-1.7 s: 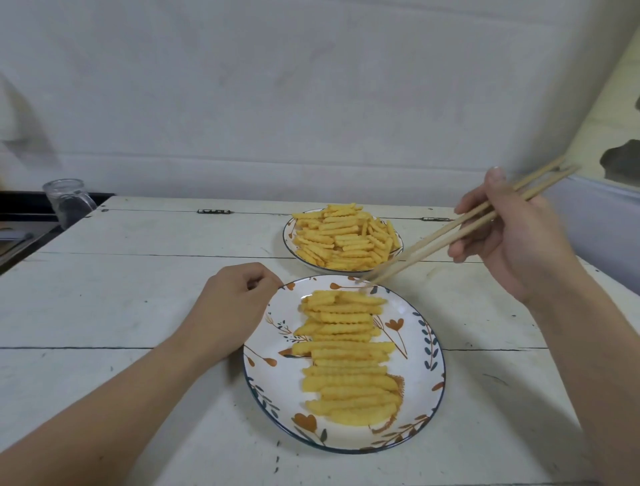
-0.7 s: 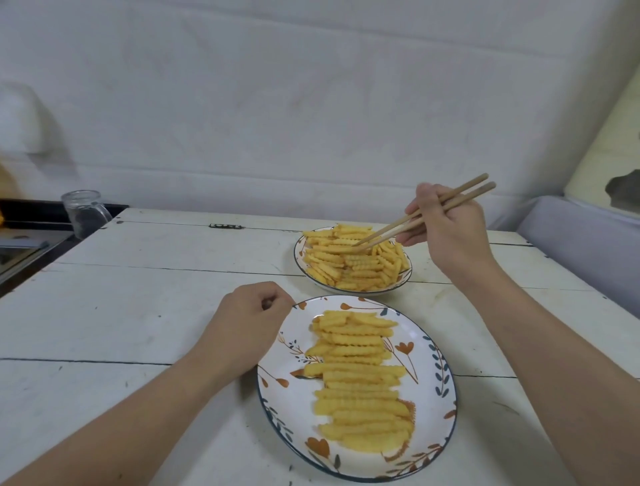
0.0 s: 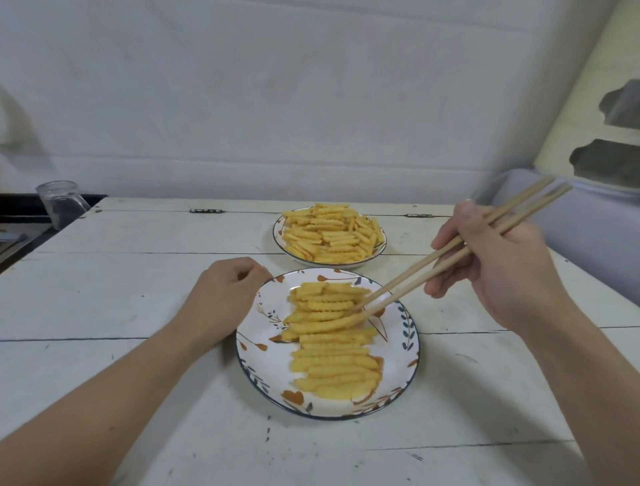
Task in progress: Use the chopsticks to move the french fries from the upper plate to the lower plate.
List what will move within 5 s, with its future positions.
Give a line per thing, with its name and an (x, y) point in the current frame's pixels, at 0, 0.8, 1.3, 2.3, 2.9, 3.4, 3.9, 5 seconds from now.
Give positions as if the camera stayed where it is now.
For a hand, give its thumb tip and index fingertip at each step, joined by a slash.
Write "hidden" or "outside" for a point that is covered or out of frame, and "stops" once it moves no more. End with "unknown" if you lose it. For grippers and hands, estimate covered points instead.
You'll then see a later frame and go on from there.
pair of wooden chopsticks: (460, 248) (405, 210) (393, 199) (440, 210) (420, 211) (443, 208) (430, 224) (437, 215)
crinkle-cut fry: hidden hidden hidden hidden (345, 229) (331, 256) (335, 287) (335, 290)
right hand: (461, 199)/(437, 245) (407, 181)/(390, 203) (398, 168)/(379, 196) (446, 178)/(424, 204) (423, 184)/(408, 205) (455, 167)/(431, 203) (446, 174)/(428, 210) (439, 183)/(419, 209)

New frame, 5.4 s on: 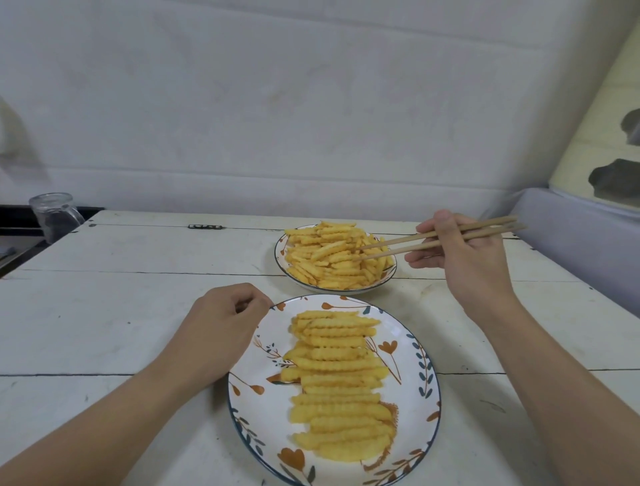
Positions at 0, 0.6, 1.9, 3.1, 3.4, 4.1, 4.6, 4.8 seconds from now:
pair of wooden chopsticks: (440, 238) (452, 239) (455, 238) (412, 239) (477, 229) (443, 270) (429, 277) (441, 271)
crinkle-cut fry: (347, 258) (339, 291) (325, 314) stops
short crinkle-cut fry: hidden hidden (344, 265) (329, 306) stops
crinkle-cut fry: hidden hidden hidden (344, 245) (345, 292) (330, 382) (333, 379) (339, 375)
right hand: (442, 207)/(420, 229) (467, 191)/(442, 230) (468, 199)/(437, 234) (415, 212)/(394, 231) (503, 170)/(468, 221) (433, 210)/(423, 261) (429, 206)/(414, 261) (443, 201)/(429, 253)

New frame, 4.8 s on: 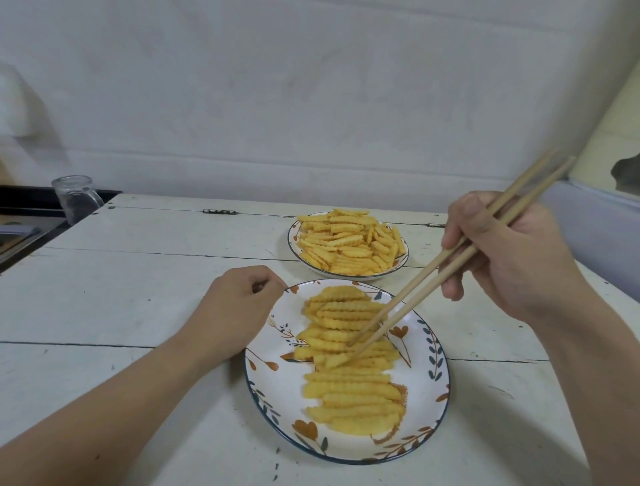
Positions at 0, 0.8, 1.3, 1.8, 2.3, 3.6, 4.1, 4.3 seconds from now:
pair of wooden chopsticks: (458, 255) (460, 240) (425, 226) (461, 214) (467, 253) (420, 202) (464, 270) (469, 268)
pale crinkle-cut fry: hidden (346, 240) (346, 238) (339, 253) (349, 371) (349, 365) stops
crinkle-cut fry: hidden hidden hidden hidden hidden (342, 242) (356, 374) (360, 377)
right hand: (464, 184)/(446, 237) (480, 177)/(461, 222) (426, 199)/(409, 218) (479, 171)/(451, 209) (468, 203)/(466, 239) (419, 168)/(406, 199) (476, 208)/(463, 254) (470, 221)/(464, 257)

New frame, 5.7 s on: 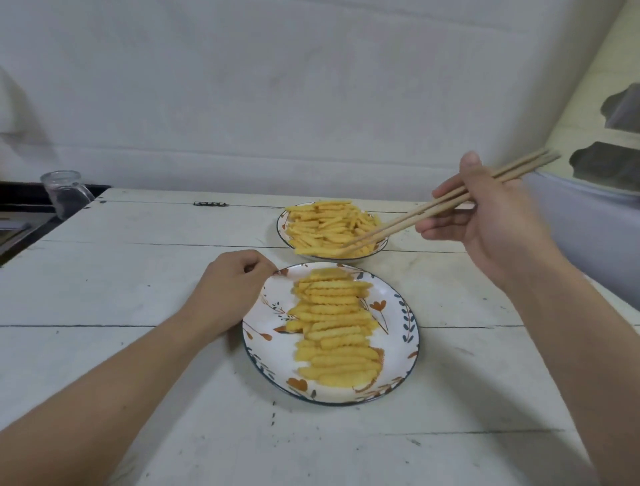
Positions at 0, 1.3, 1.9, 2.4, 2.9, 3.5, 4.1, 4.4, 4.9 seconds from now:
pair of wooden chopsticks: (450, 200) (412, 166) (392, 166) (394, 168) (406, 212) (420, 244) (406, 215) (390, 219) (389, 229)
long crinkle-cut fry: (325, 252) (339, 357) stops
crinkle-cut fry: hidden hidden (327, 200) (328, 201) (330, 297) (331, 348) stops
short crinkle-cut fry: hidden hidden hidden hidden hidden hidden hidden (310, 241) (282, 279)
left hand: (266, 263)/(279, 277) (268, 259)/(282, 272) (269, 262)/(282, 274) (270, 261)/(282, 273) (263, 250)/(276, 269) (268, 256)/(281, 272) (266, 257)/(282, 272) (267, 256)/(282, 271) (243, 239)/(263, 257)
right hand: (464, 154)/(438, 195) (413, 135)/(398, 162) (394, 137)/(381, 164) (398, 137)/(383, 167) (418, 147)/(403, 196) (425, 182)/(416, 229) (418, 185)/(394, 209) (395, 188)/(375, 215) (412, 184)/(384, 221)

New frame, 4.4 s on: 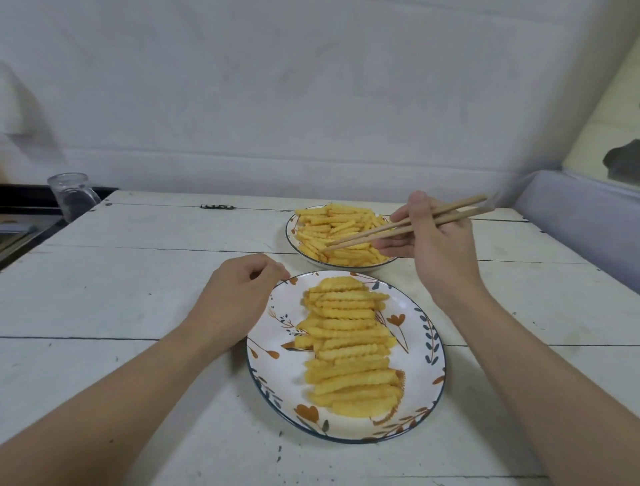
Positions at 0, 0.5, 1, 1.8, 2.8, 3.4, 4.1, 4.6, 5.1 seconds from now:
pair of wooden chopsticks: (410, 224) (412, 236) (424, 221) (431, 216) (400, 239) (400, 219) (460, 271) (476, 260) (449, 219)
short crinkle-cut fry: (322, 248) (291, 291) (291, 312) stops
short crinkle-cut fry: hidden hidden hidden (315, 242) (295, 320) stops
long crinkle-cut fry: hidden hidden hidden hidden hidden (340, 239) (364, 388) (374, 414) (374, 414)
left hand: (275, 263)/(291, 280) (250, 245)/(271, 265) (251, 246)/(273, 268) (257, 251)/(277, 270) (254, 248)/(276, 268) (256, 249)/(277, 269) (260, 251)/(278, 274) (262, 252)/(280, 274) (269, 259)/(284, 280)
right hand: (416, 190)/(394, 219) (439, 186)/(406, 227) (433, 187)/(410, 217) (459, 175)/(423, 210) (422, 194)/(391, 231) (409, 186)/(385, 215) (478, 186)/(464, 240) (487, 180)/(484, 227) (454, 185)/(432, 212)

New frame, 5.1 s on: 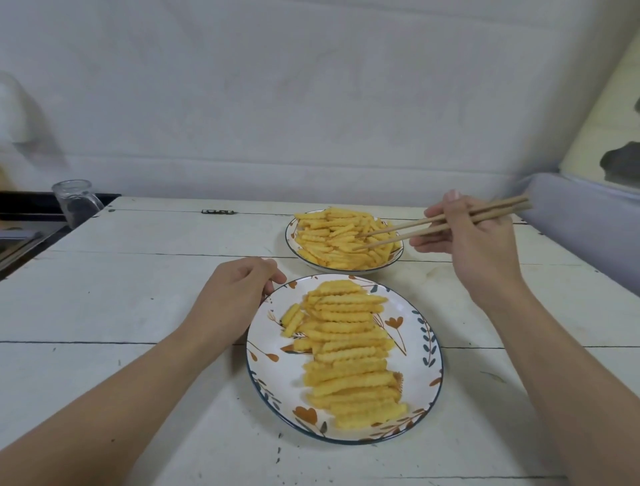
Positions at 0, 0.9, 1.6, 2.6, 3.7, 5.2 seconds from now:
pair of wooden chopsticks: (445, 222) (454, 265) (439, 222) (418, 231) (382, 264) (464, 170)
crinkle-cut fry: (362, 245) (375, 368) (286, 350) stops
crinkle-cut fry: hidden hidden hidden (348, 244) (275, 347) (274, 345)
right hand: (449, 189)/(428, 216) (473, 180)/(458, 235) (454, 175)/(433, 210) (414, 202)/(402, 223) (394, 210)/(370, 255) (481, 108)/(450, 164)

